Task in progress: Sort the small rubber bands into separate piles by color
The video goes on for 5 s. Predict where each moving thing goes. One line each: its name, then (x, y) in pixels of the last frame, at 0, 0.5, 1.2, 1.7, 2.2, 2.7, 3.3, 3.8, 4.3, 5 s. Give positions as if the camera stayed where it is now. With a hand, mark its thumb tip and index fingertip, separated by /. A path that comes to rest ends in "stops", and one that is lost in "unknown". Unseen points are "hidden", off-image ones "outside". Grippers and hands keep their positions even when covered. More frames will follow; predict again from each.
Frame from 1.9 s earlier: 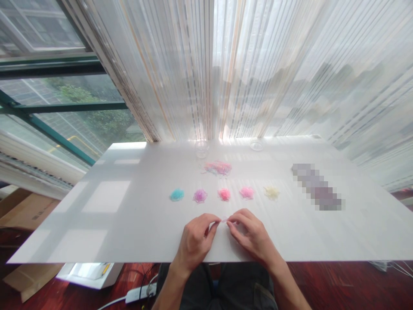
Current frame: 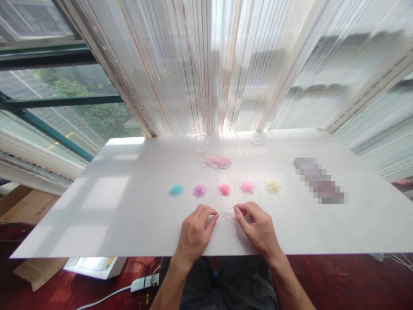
light pink rubber band: (234, 209) (234, 209) (237, 207) (236, 207) (253, 189) (253, 188) hidden hidden hidden hidden
coral pink rubber band: hidden hidden hidden hidden hidden hidden hidden hidden (227, 218) (230, 193)
right hand: (236, 209)/(234, 212) (237, 209)/(234, 213) (238, 207)/(236, 211) (237, 207)/(236, 210) (255, 188)/(254, 191) (255, 188)/(254, 190) (233, 219)/(229, 214) (229, 219)/(226, 219) (231, 218)/(228, 220) (235, 193)/(233, 196)

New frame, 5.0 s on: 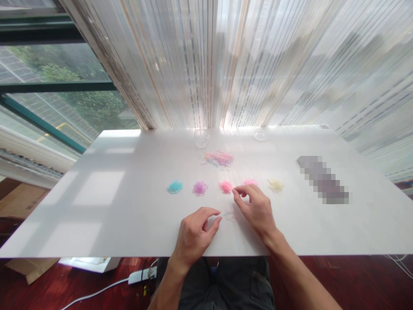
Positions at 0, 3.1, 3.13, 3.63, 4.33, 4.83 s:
right hand: (237, 191)/(235, 194) (242, 185)/(234, 188) (241, 185)/(234, 188) (248, 191)/(242, 186) (245, 216)/(239, 215) (241, 218)/(239, 220)

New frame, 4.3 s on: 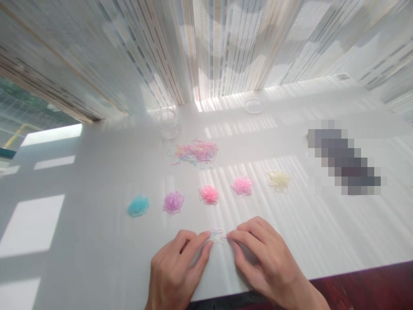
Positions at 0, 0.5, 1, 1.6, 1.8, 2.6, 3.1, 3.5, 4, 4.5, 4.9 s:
blue rubber band: (213, 237) hidden hidden (211, 242) (211, 242) (212, 243) (213, 241) (213, 241) (213, 244) (214, 244) (212, 247)
left hand: (204, 241)/(207, 234) (201, 242)/(205, 239) (204, 235)/(206, 233) (204, 252)/(210, 246) (204, 252)/(210, 247) (206, 252)/(209, 249) (207, 254)/(211, 246) (206, 253)/(210, 247) (207, 252)/(209, 250) (209, 254)/(214, 248) (207, 253)/(209, 251)
right hand: (237, 241)/(228, 242) (231, 241)/(228, 245) (221, 236)/(216, 238) (219, 251)/(212, 251) (221, 249)/(212, 251) (221, 248)/(214, 249) (221, 248)/(214, 250) (221, 247)/(214, 245) (221, 249)/(214, 250) (222, 250)/(214, 253) (222, 250)/(216, 255)

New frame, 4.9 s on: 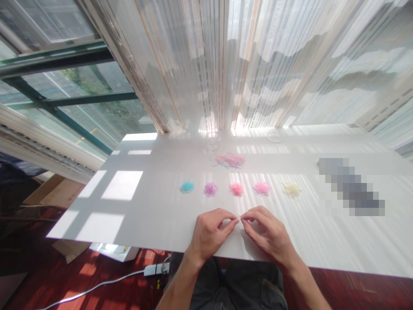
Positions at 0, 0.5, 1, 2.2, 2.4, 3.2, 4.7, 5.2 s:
blue rubber band: (238, 220) (200, 199) (183, 192) hidden hidden hidden hidden hidden
left hand: (236, 221)/(237, 221) (199, 203)/(200, 201) (181, 194)/(182, 194) (229, 217)/(231, 211) (234, 214)/(237, 215) (232, 213)/(235, 213) (237, 225)/(241, 225) (237, 226)/(240, 227)
right hand: (246, 220)/(242, 221) (246, 219)/(244, 219) (247, 218)/(243, 222) (255, 213)/(249, 212) (255, 215)/(249, 215) (246, 245)/(241, 242) (247, 226)/(244, 221) (248, 226)/(245, 224)

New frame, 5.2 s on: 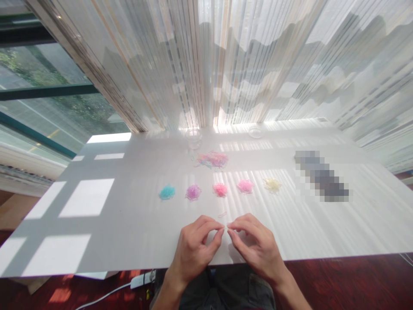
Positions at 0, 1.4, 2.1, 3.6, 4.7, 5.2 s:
yellow rubber band: (225, 226) (225, 226) (224, 226) (225, 227) (229, 232) (277, 184)
right hand: (232, 230)/(228, 229) (230, 228)/(228, 231) (229, 232)/(227, 228) (230, 229)/(227, 232) (233, 233)/(232, 235) (279, 183)/(280, 186)

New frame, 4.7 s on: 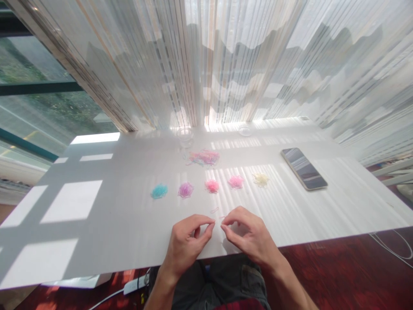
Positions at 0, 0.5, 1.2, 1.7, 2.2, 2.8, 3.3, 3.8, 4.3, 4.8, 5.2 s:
yellow rubber band: (221, 226) (265, 179) hidden hidden hidden hidden hidden hidden hidden hidden hidden
pink rubber band: hidden (224, 218) (224, 218) (224, 218) (224, 218) (224, 218) (237, 199) (243, 180) (242, 182) hidden hidden
left hand: (211, 224)/(215, 226) (212, 224)/(215, 223) (210, 220)/(214, 218) (211, 212)/(214, 212) (211, 216)/(214, 215) (213, 217)/(214, 213) (215, 216)/(218, 218) (215, 215)/(218, 218) (215, 215)/(218, 218) (212, 214)/(214, 213) (211, 216)/(214, 214)
right hand: (224, 226)/(224, 228) (267, 177)/(268, 180) (254, 195)/(253, 197) (225, 211)/(221, 207) (226, 215)/(223, 216) (230, 210)/(228, 212) (238, 200)/(237, 204) (245, 180)/(244, 183) (245, 183)/(244, 184) (225, 212)/(223, 208) (223, 214)/(220, 216)

